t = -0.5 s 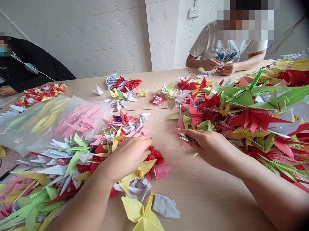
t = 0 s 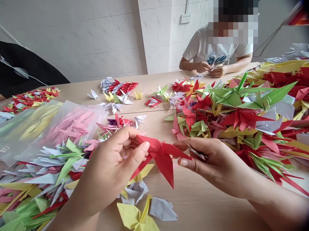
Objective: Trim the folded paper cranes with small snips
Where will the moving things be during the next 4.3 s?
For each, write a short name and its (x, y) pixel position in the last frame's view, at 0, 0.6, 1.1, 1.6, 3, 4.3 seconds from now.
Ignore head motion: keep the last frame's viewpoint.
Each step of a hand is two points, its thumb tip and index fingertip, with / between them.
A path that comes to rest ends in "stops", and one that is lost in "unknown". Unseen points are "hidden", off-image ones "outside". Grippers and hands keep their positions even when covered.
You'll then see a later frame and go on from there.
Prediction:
small metal snips: (197, 153) (209, 145) (219, 139) (206, 141) (222, 146) (216, 171)
red paper crane: (159, 153) (174, 160) (171, 156) (177, 163) (181, 158) (172, 166)
left hand: (148, 143)/(146, 146) (166, 156)/(171, 147) (169, 158)/(165, 158) (180, 169)/(168, 162) (179, 166)/(182, 151) (180, 174)/(182, 163)
right hand: (174, 159)/(178, 163) (180, 150)/(197, 163) (180, 157)/(184, 143) (185, 163)/(184, 159) (186, 160)/(191, 161) (186, 168)/(186, 176)

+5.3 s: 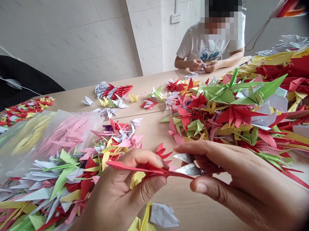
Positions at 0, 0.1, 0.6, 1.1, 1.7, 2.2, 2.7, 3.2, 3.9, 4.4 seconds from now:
small metal snips: (196, 166) (195, 168) (188, 173) (188, 174) (188, 177) (190, 175) (189, 180) (192, 174) (189, 174) (189, 174)
red paper crane: (157, 172) (155, 173) (155, 176) (156, 177) (157, 179) (158, 181) (158, 184) (160, 182) (157, 193) (157, 192)
left hand: (163, 173)/(165, 172) (163, 174)/(165, 171) (161, 182)/(165, 175) (164, 182)/(167, 177) (169, 184)/(172, 184) (170, 187)/(170, 185) (171, 191)/(170, 188) (163, 181)/(164, 176) (153, 169)/(162, 175) (153, 166)/(163, 176)
right hand: (188, 185)/(177, 159) (187, 185)/(176, 161) (185, 177)/(181, 178) (183, 175)/(180, 178) (184, 183)/(176, 180) (183, 183)/(175, 176) (184, 192)/(190, 196) (184, 190)/(176, 175) (181, 185)/(189, 182) (184, 185)/(181, 171)

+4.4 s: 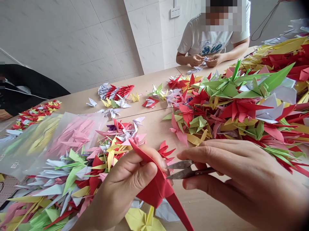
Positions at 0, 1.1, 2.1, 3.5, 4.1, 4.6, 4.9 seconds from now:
small metal snips: (189, 169) (185, 180) (192, 175) stops
red paper crane: (158, 186) (157, 192) (160, 184) stops
left hand: (154, 162)/(163, 171) (157, 166)/(168, 180) (149, 167)/(163, 172) (152, 168)/(164, 171) stops
right hand: (184, 180)/(182, 167) (177, 194)/(176, 186) (188, 187)/(194, 190) (183, 185)/(188, 188) (186, 186)/(188, 187) (187, 186)/(195, 190) (186, 188)/(192, 189)

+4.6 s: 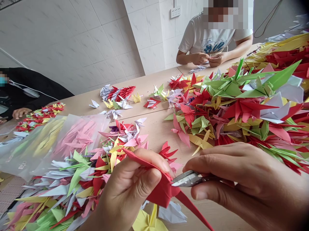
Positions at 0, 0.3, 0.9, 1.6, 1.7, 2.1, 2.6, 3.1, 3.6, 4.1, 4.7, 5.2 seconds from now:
small metal snips: (194, 179) (193, 178) (194, 178) (192, 178) (193, 176) (192, 178) (191, 174) (190, 155) (203, 146) (195, 197) (192, 176) (197, 173)
red paper crane: (164, 188) (163, 188) (164, 189) (164, 189) (164, 190) (163, 190) (164, 189) (169, 175) (168, 158) (160, 167) (164, 173) (165, 171)
left hand: (155, 170)/(168, 174) (154, 172)/(166, 175) (160, 169)/(170, 166) (154, 170)/(168, 173) (153, 171)/(167, 174) (152, 169)/(166, 174) (152, 169)/(167, 172) (164, 177)/(175, 182) (169, 163)/(165, 158) (170, 169)/(160, 163) (178, 173)/(179, 157) (173, 174)/(179, 155)
right hand: (190, 189)/(198, 193) (189, 191)/(195, 192) (188, 192)/(182, 179) (187, 195)/(180, 180) (187, 192)/(181, 179) (186, 190)/(187, 185) (184, 183)/(193, 184) (172, 174)/(184, 162) (176, 158)/(180, 132) (187, 175)/(163, 175) (180, 173)/(163, 156) (181, 170)/(175, 174)

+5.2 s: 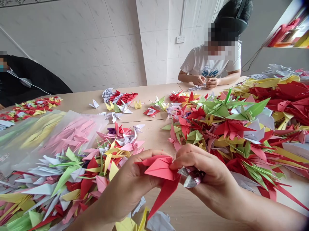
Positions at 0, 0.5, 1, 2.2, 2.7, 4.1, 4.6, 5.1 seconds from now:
small metal snips: (192, 176) (198, 142) (189, 158) (192, 152) (190, 161) (196, 156) (198, 159) (201, 166)
red paper crane: (165, 171) (176, 153) (169, 158) (171, 157) (173, 158) (173, 165) stops
left hand: (173, 173)/(180, 157) (159, 159)/(167, 144) (169, 164)/(171, 162) (167, 160)/(164, 157) (173, 162)/(173, 162) (164, 162)/(165, 158) (164, 161)/(163, 158) (164, 162)/(160, 160)
right hand: (177, 173)/(173, 175) (185, 152)/(196, 163) (171, 168)/(175, 168) (179, 155)/(183, 170) (170, 179)/(167, 161) (176, 163)/(181, 158) (175, 166)/(183, 159) (176, 165)/(188, 173)

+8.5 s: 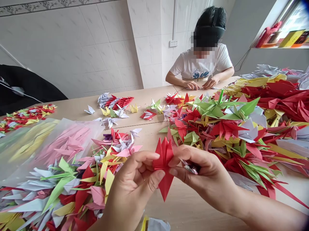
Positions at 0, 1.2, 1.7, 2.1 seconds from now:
small metal snips: (190, 167) (184, 178) (180, 172) (208, 119)
red paper crane: (164, 166) (164, 167) (166, 172) (192, 119)
left hand: (164, 170)/(160, 160) (152, 167)/(164, 166) (162, 166)/(164, 171) (154, 158)/(148, 140)
right hand: (167, 169)/(175, 176) (179, 167)/(162, 163) (173, 167)/(168, 173) (200, 121)/(200, 109)

